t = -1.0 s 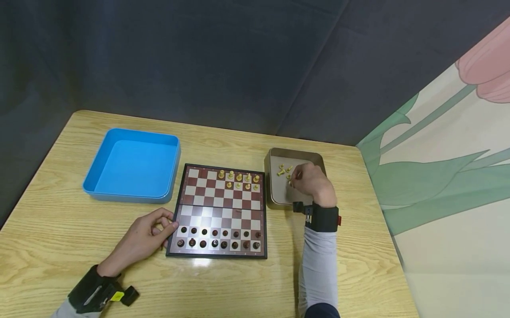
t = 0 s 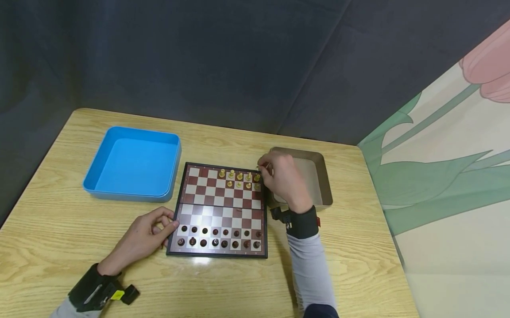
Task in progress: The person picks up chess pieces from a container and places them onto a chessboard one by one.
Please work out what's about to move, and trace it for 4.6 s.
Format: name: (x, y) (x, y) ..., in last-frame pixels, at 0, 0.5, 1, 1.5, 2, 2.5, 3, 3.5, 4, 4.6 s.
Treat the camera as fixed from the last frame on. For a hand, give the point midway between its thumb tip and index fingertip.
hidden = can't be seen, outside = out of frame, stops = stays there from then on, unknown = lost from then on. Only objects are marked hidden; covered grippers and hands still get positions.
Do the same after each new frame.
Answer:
gold chess pawn: (258, 170) (240, 173) (226, 179) (221, 183) stops
right hand: (266, 167) (247, 172) (232, 176) (227, 182) (228, 181) (234, 177) (266, 174) (298, 173) (303, 182) (304, 186)

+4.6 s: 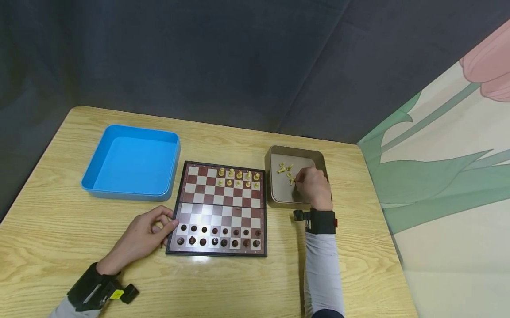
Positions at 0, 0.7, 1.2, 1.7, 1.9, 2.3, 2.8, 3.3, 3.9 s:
gold chess bishop: (296, 180) (292, 176) (292, 176) (293, 177) (292, 176) (284, 169) (247, 164) (221, 166) hidden
right hand: (304, 185) (302, 178) (301, 178) (302, 178) (302, 175) (291, 166) (253, 161) (228, 163) unknown

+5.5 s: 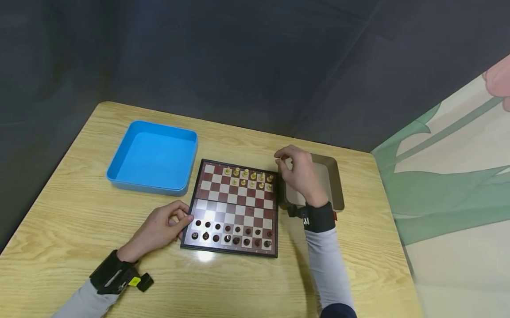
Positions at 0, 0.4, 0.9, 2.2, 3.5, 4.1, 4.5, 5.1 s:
gold chess pawn: (308, 189) (308, 188) (308, 187) (298, 180) (232, 176) (225, 179) stops
right hand: (281, 159) (301, 173) (310, 188) (303, 179) (241, 176) (232, 177) (232, 179) (238, 176)

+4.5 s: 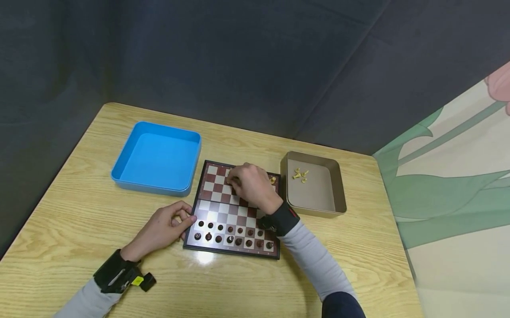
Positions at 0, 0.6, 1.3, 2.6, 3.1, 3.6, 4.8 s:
right hand: (235, 180) (241, 177) (283, 168) (313, 171) (312, 175) (311, 177) (313, 170)

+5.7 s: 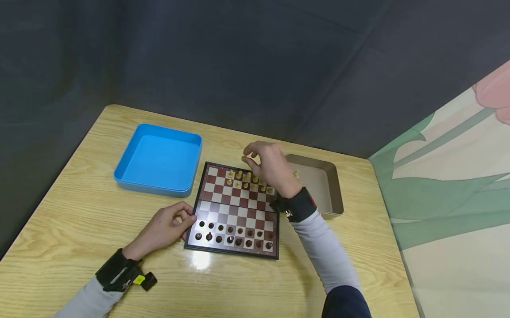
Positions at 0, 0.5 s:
gold chess knight: (244, 157) (226, 163)
right hand: (249, 158) (232, 162)

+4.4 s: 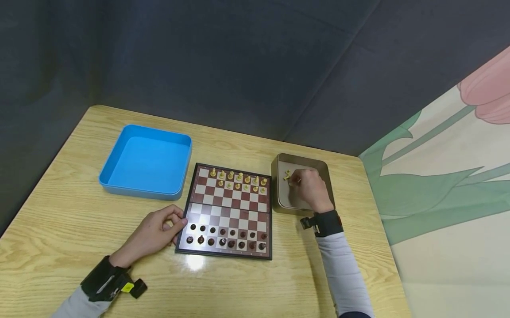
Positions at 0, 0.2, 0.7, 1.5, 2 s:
gold chess pawn: (290, 182) (291, 181) (280, 172) (226, 170) (211, 180)
right hand: (298, 183) (299, 182) (286, 171) (232, 169) (216, 177)

